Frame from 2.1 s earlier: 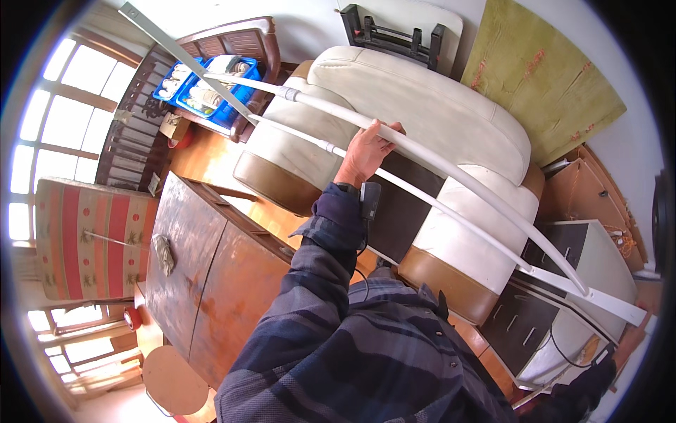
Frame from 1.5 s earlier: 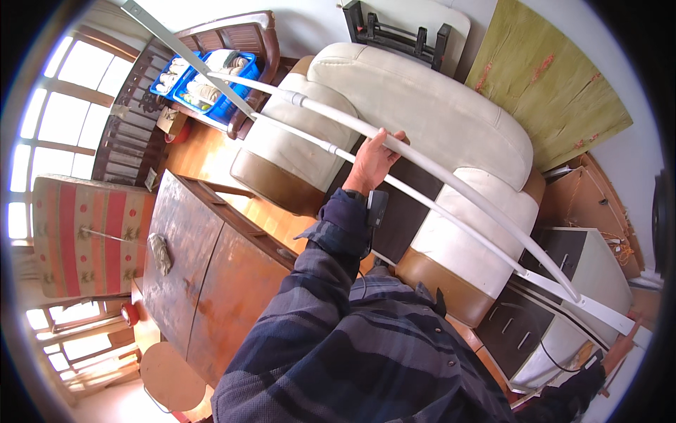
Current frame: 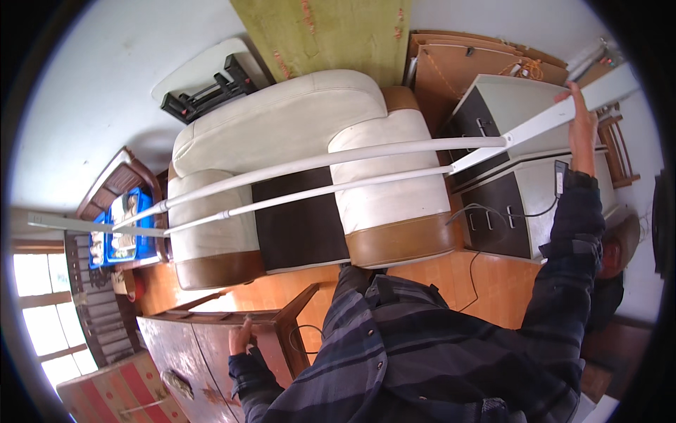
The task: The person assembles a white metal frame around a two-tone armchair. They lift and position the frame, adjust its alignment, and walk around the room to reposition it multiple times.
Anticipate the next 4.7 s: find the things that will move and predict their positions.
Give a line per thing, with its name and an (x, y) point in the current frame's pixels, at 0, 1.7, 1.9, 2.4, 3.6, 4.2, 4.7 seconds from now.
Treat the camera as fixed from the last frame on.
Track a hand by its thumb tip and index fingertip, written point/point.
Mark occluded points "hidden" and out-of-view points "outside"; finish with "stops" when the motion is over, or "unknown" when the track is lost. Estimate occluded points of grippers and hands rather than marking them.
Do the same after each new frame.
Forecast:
white metal rack frame: (296, 166) (274, 168) (293, 167) (312, 169) (341, 156) (332, 160) (311, 163)
left hand: (248, 317)/(253, 333) (262, 316)/(258, 315) (257, 319)/(257, 317) (255, 314)/(255, 320) (267, 309)/(258, 301) (257, 325)/(257, 303) (260, 314)/(252, 324)

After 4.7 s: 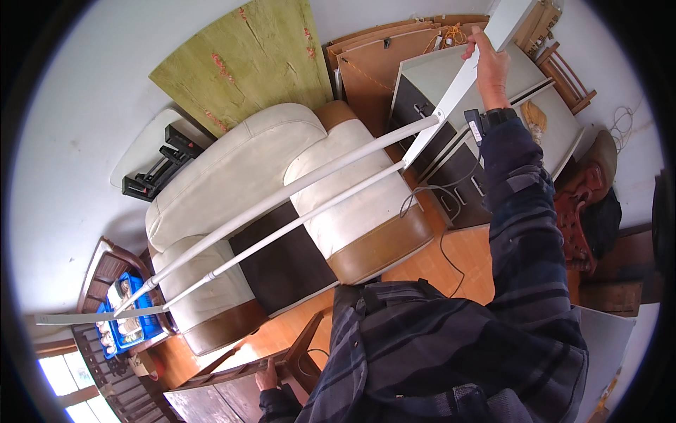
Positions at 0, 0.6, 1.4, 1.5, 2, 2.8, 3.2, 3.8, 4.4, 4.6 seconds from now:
white metal rack frame: (259, 208) (259, 206) (254, 210) (255, 211) (241, 217) (232, 217) (235, 217) (235, 216) (249, 217) (252, 215)
right hand: (475, 29)/(467, 44) (472, 29)/(467, 38) (473, 29)/(469, 37) (473, 29)/(468, 36) (482, 36)/(477, 39) (483, 29)/(479, 37) (485, 30)/(481, 36) (486, 31)/(482, 37) (480, 34)/(474, 43) (478, 34)/(472, 45)

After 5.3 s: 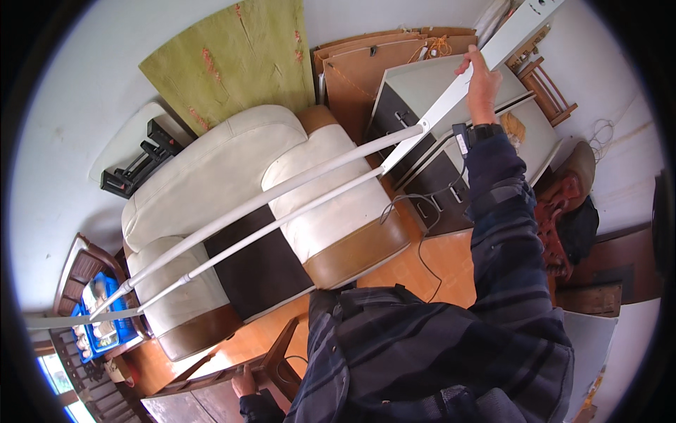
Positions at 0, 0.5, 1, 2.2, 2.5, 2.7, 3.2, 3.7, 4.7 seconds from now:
white metal rack frame: (235, 214) (235, 211) (236, 209) (238, 211) (237, 211) (237, 211) (237, 210) (237, 209) (216, 215)
right hand: (471, 49)/(463, 62) (467, 44)/(462, 51) (465, 42)/(460, 48) (469, 43)/(463, 56) (470, 44)/(463, 56) (471, 43)/(464, 55) (470, 42)/(464, 53) (469, 40)/(462, 51) (476, 43)/(470, 49)

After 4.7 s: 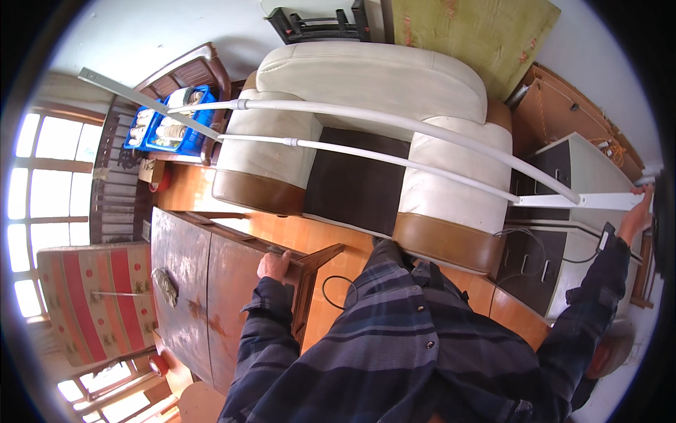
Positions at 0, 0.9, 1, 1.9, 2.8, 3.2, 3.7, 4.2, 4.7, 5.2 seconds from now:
left hand: (290, 251)/(277, 261) (289, 252)/(278, 261) (289, 252)/(278, 261) (291, 252)/(280, 259) (290, 252)/(279, 260) (289, 251)/(279, 259) (289, 251)/(281, 259) (292, 252)/(283, 263) (296, 255)/(286, 268) (298, 258)/(288, 272)

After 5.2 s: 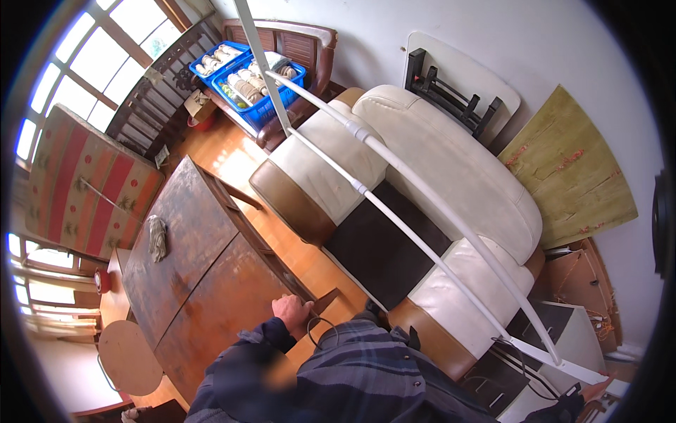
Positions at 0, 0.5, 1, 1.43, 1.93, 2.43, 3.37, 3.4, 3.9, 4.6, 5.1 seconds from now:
white metal rack frame: (433, 198) (443, 203) (463, 232) (493, 257) (508, 273) (571, 351) (587, 310) (589, 309) (550, 241) (547, 244) (563, 224)
left hand: (313, 304)/(296, 309) (310, 298)/(294, 303) (304, 298)/(286, 300) (302, 295)/(284, 296) (317, 297)/(296, 302) (393, 365)/(379, 371) (492, 260)/(480, 261) (498, 249)/(486, 251) (509, 216)/(512, 222) (524, 234)/(526, 239) (559, 235)/(557, 239)
right hand: (615, 374)/(606, 372) (614, 368)/(604, 367) (611, 366)/(603, 367) (615, 362)/(606, 363) (615, 360)/(606, 362) (601, 360)/(599, 359) (625, 318)/(620, 321) (626, 315)/(621, 317) (625, 299)/(625, 298) (624, 318)/(620, 322) (636, 332)/(631, 336)

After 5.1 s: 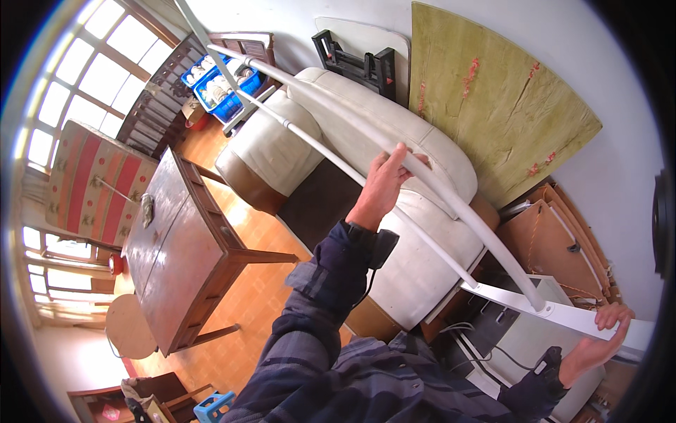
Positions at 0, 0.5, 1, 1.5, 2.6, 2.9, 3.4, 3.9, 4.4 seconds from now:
white metal rack frame: (354, 119) (378, 100) (401, 76) (431, 73) (414, 83) (399, 82) (388, 125) (398, 120) (369, 105)
left hand: (400, 145)/(415, 155) (432, 134)/(441, 147) (440, 105)/(454, 114) (452, 97)/(460, 105) (356, 294)/(352, 299) (317, 356)/(319, 364) (321, 353)/(325, 358) (335, 365)/(337, 372) (340, 359)/(342, 366)
right hand: (626, 314)/(617, 321) (628, 313)/(618, 319) (637, 308)/(639, 298) (646, 280)/(639, 284) (627, 273)/(623, 275) (624, 272)/(620, 272) (600, 222)/(596, 225) stops

